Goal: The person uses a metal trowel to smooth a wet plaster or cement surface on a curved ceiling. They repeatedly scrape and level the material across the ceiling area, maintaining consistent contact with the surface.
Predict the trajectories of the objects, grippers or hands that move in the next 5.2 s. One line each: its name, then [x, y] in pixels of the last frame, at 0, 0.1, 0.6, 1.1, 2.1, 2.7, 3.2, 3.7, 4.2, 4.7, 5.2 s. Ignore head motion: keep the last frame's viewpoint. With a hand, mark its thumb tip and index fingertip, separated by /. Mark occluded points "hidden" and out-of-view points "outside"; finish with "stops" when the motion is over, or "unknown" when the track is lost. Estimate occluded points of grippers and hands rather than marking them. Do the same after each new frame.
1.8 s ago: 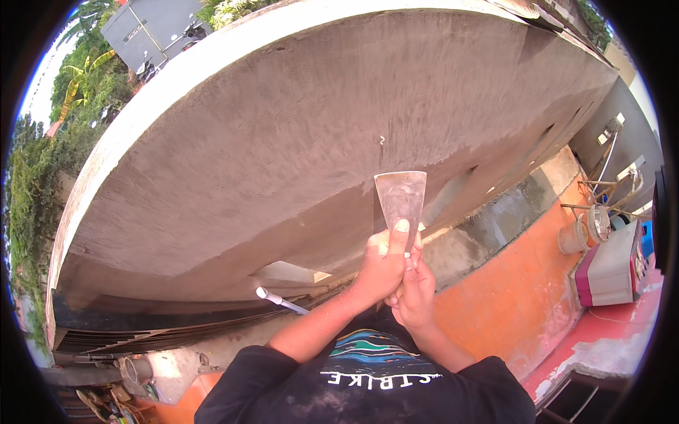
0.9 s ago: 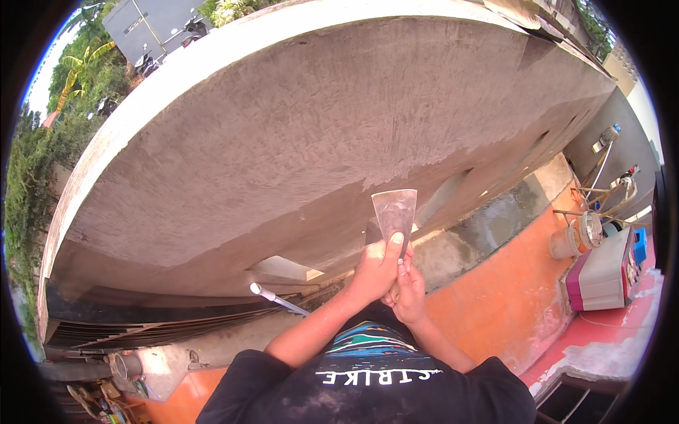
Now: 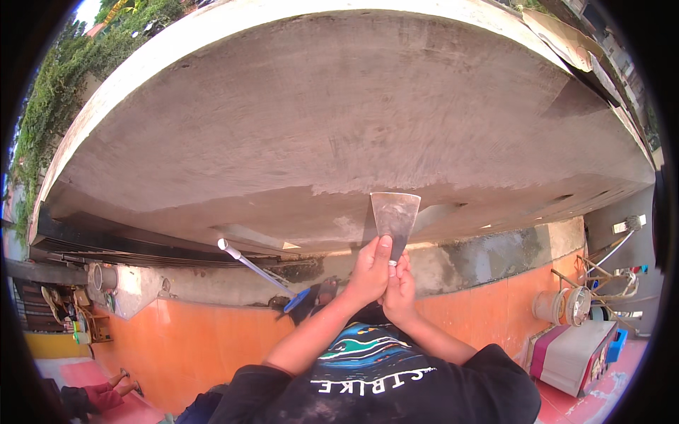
metal scraper with wooden handle: [394, 231] [392, 221] [406, 220] [398, 154] [409, 216] [410, 210] [415, 212] [414, 191] [408, 217] [457, 147] [405, 215]
left hand: [385, 237]/[397, 254] [386, 222]/[399, 240] [401, 228]/[415, 246] [386, 175]/[413, 198] [402, 224]/[416, 241] [403, 216]/[416, 233] [408, 220]/[422, 235] [409, 194]/[416, 218] [402, 223]/[411, 243] [440, 165]/[446, 194] [401, 216]/[410, 237]
right hand: [389, 267]/[377, 266] [395, 249]/[383, 247] [404, 260]/[393, 262] [408, 214]/[392, 225] [407, 255]/[394, 267] [410, 246]/[398, 256] [417, 246]/[406, 256] [414, 223]/[390, 235] [408, 251]/[390, 261] [451, 207]/[415, 215] [404, 245]/[387, 260]

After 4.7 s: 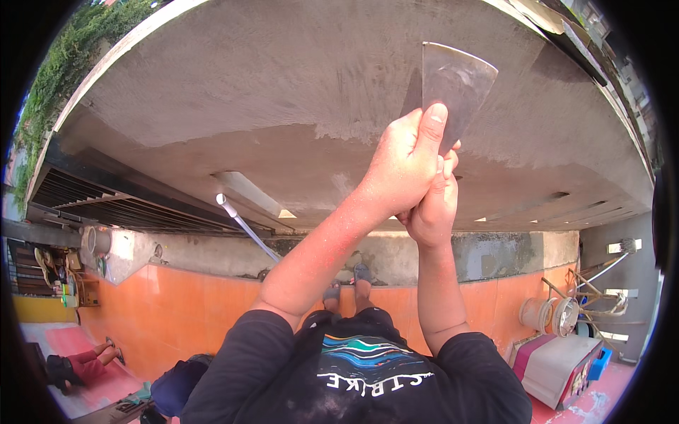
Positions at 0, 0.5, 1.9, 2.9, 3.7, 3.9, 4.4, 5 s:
metal scraper with wooden handle: [448, 108] [398, 177] [399, 178] [400, 172] [396, 176] [396, 113] [390, 233] [397, 189]
left hand: [430, 116]/[437, 151] [394, 175]/[402, 200] [393, 186]/[405, 202] [395, 169]/[407, 188] [391, 179]/[401, 197] [382, 117]/[406, 145] [325, 251]/[346, 253] [350, 201]/[366, 201]
right hand: [442, 165]/[407, 171] [395, 207]/[378, 222] [397, 211]/[387, 220] [398, 198]/[388, 212] [390, 207]/[385, 220] [397, 158]/[384, 172] [396, 266]/[399, 271] [406, 222]/[391, 228]

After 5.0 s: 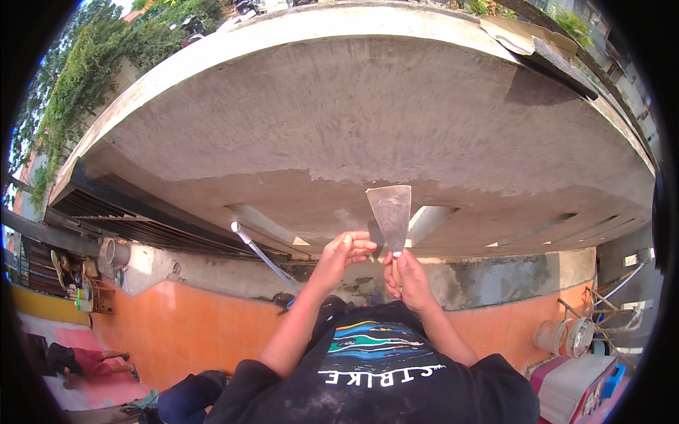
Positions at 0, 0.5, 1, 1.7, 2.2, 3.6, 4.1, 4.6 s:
metal scraper with wooden handle: [393, 224] [387, 216] [384, 177] [388, 197] [387, 212] [386, 221] [392, 201] [408, 182]
left hand: [349, 235]/[366, 234] [387, 201]/[408, 222] [383, 167]/[401, 200] [395, 187]/[399, 219] [393, 202]/[396, 232] [392, 210]/[395, 235] [401, 190]/[403, 223] [414, 178]/[415, 208]
right hand: [400, 255]/[386, 260] [397, 249]/[383, 248] [403, 239]/[386, 224] [380, 244]/[382, 241] [387, 253]/[384, 251] [385, 261]/[380, 254] [391, 255]/[386, 236] [404, 246]/[396, 230]

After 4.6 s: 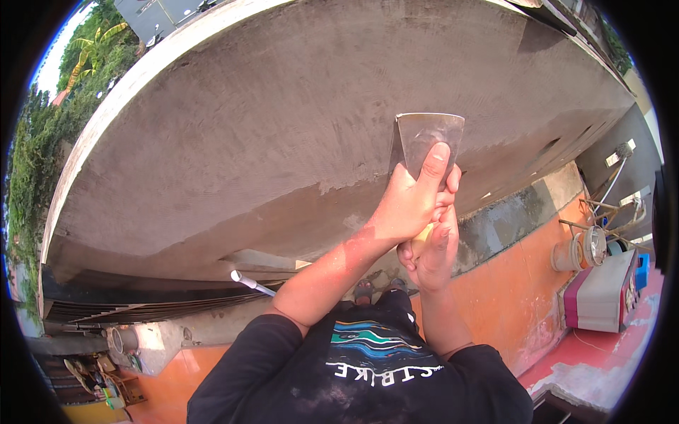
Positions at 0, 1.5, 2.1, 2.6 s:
metal scraper with wooden handle: [429, 161] [406, 202] [413, 193] [411, 194]
left hand: [439, 155]/[442, 187] [414, 184]/[423, 219] [422, 176]/[426, 213] [419, 175]/[426, 212]
right hand: [452, 230]/[429, 217] [430, 240]/[411, 239] [436, 231]/[413, 230] [437, 230]/[416, 232]

